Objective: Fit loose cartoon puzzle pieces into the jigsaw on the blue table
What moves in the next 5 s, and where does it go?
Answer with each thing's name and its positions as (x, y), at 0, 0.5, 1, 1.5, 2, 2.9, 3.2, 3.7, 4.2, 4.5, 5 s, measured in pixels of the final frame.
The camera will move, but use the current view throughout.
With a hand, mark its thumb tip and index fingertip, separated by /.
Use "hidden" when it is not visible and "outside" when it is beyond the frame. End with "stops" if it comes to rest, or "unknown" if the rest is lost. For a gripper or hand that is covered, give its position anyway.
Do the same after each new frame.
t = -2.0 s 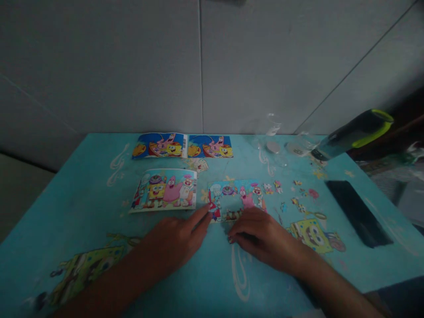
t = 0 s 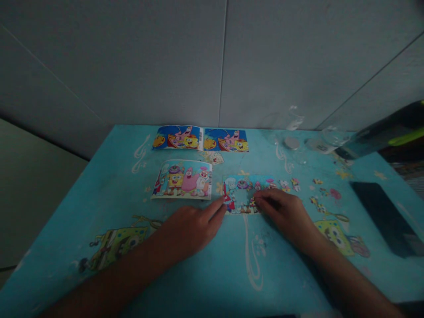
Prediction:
right hand: (259, 201)/(254, 200) (257, 199)/(252, 198) (255, 200)/(250, 200) (254, 204)/(249, 201) (255, 204)/(249, 202) (264, 195)/(252, 190) (265, 196)/(254, 192) (258, 202)/(248, 194) (258, 202)/(247, 195) (257, 202)/(247, 194) (255, 204)/(249, 197)

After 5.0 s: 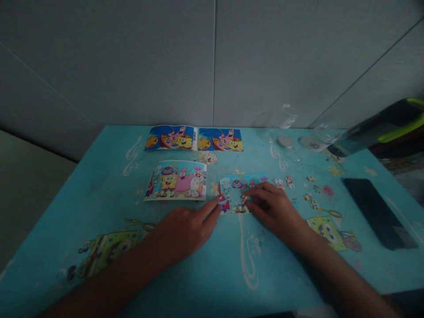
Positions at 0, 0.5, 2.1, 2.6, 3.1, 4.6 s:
yellow, red and dark puzzle piece: (244, 200) (246, 202) (236, 232) stops
right hand: (250, 203)/(244, 196) (252, 202)/(249, 201) (241, 233)/(235, 229) (245, 227)/(238, 225) (317, 175)/(314, 172) unknown

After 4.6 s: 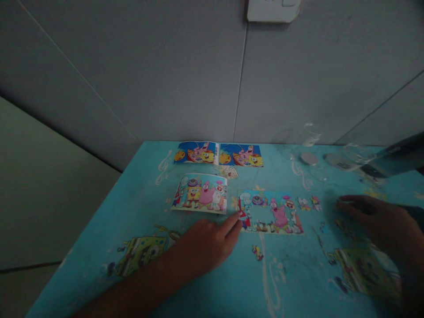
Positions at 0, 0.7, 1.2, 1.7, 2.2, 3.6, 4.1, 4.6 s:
yellow and white puzzle piece: hidden (313, 207) (311, 208) (308, 211) (286, 226) (277, 255) stops

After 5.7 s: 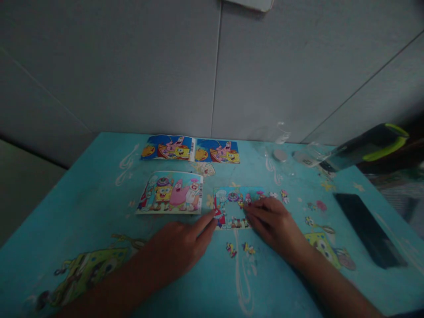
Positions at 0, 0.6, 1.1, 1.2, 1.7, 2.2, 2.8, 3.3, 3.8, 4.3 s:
right hand: (252, 217)/(243, 210) (250, 215)/(241, 208) (248, 208)/(247, 202) (247, 207)/(246, 203) (252, 205)/(245, 200) (250, 208)/(242, 204) (248, 208)/(245, 204) (250, 208)/(244, 202) (250, 209)/(244, 204) (247, 210)/(243, 207)

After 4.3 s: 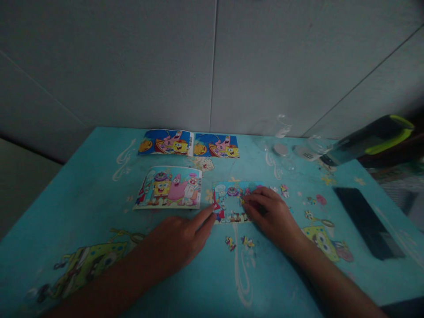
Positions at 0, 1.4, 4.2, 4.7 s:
yellow and blue puzzle piece: (242, 201) (249, 201) (262, 240) (262, 240)
right hand: (247, 204)/(242, 201) (254, 201)/(251, 200) (307, 194)/(303, 190) (307, 203)/(309, 203)

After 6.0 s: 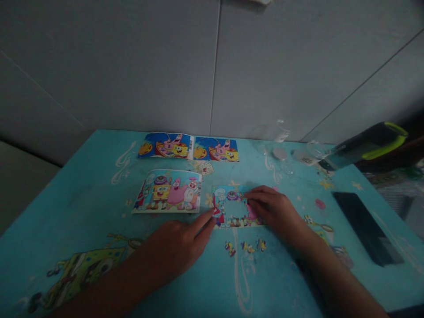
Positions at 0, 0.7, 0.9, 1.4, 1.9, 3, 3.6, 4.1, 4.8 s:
right hand: (254, 202)/(243, 199) (246, 206)/(239, 201) (249, 205)/(240, 200) (251, 205)/(243, 197) (248, 206)/(241, 201) (246, 206)/(241, 203) (243, 209)/(240, 204) (245, 205)/(241, 205) (271, 184)/(269, 185)

